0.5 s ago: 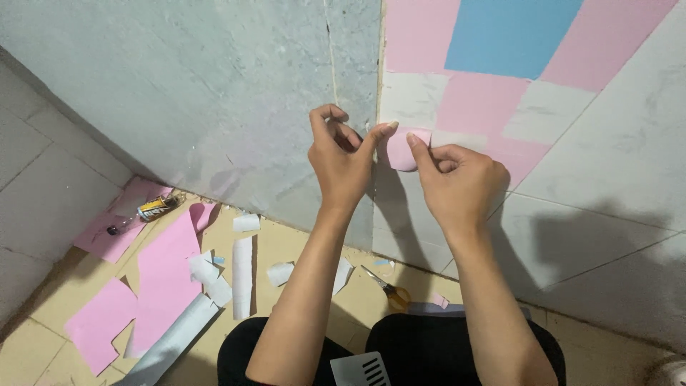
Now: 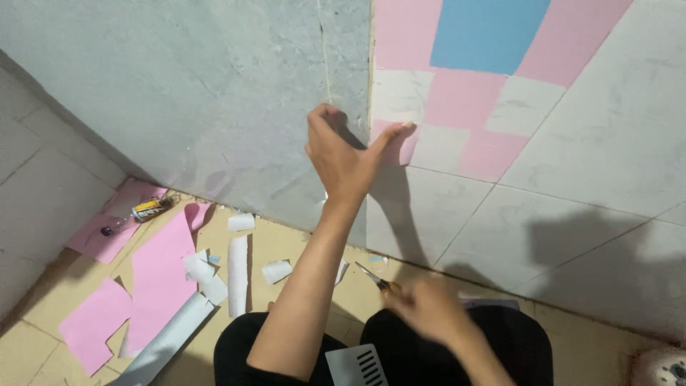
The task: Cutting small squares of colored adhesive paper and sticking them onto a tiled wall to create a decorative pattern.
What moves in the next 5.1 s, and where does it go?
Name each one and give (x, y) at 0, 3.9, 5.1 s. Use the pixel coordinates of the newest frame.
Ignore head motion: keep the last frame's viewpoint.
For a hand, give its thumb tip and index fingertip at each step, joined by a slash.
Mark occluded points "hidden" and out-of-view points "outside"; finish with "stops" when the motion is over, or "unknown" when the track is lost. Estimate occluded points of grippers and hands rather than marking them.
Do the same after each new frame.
white slotted plastic scraper: (357, 367) (474, 167) (396, 87)
left hand: (404, 126)/(339, 112) outside (388, 165)/(389, 172)
right hand: (389, 302)/(409, 311) (502, 190)/(535, 192) (427, 105)/(452, 99)

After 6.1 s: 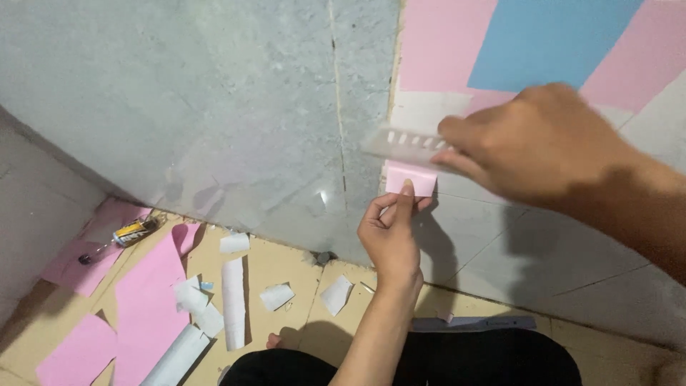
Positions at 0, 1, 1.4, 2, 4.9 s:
white slotted plastic scraper: (413, 146) (416, 172) (414, 185) (409, 255) hidden
left hand: (406, 191)/(404, 198) (380, 365)/(386, 364) outside outside unknown
right hand: (444, 151)/(471, 146) (443, 175)/(462, 165) (441, 177)/(459, 166) (434, 265)/(454, 260) unknown

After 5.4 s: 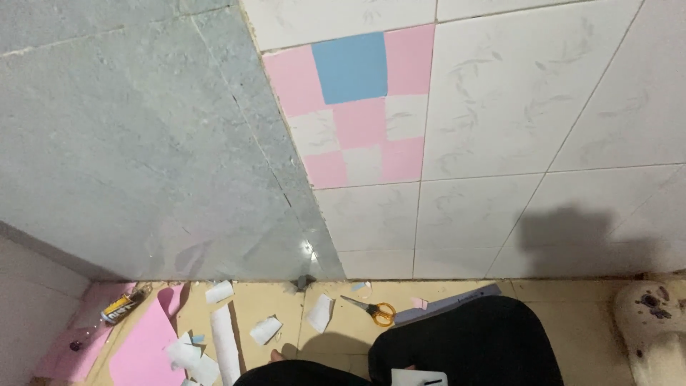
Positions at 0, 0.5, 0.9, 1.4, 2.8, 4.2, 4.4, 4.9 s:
small blue adhesive paper square: hidden (544, 313) (410, 327) (369, 256) (352, 186) (353, 185) (352, 184) (347, 188)

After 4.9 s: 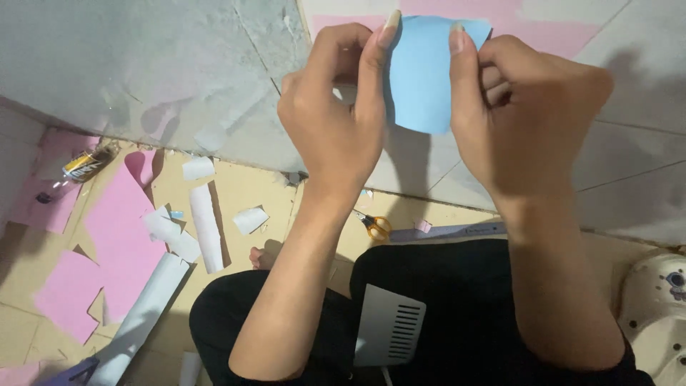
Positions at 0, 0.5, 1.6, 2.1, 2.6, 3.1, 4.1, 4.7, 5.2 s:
small blue adhesive paper square: (429, 73) (438, 52) (428, 87) (433, 102) (439, 78) (442, 73) (442, 65) stops
left hand: (385, 33)/(380, 43) (366, 203)/(367, 215) (402, 52)/(398, 32) (392, 54)/(388, 47) (405, 9)/(401, 13) (409, 3)/(402, 8) (406, 3)/(398, 9) (425, 15)/outside (416, 3)/outside
right hand: (457, 27)/(468, 78) (437, 46)/(476, 76) (446, 98)/(461, 124) (457, 95)/(467, 117) (466, 50)/(462, 96) (474, 42)/(469, 88) (468, 50)/(480, 70) (462, 50)/(477, 71) (453, 56)/(476, 70)

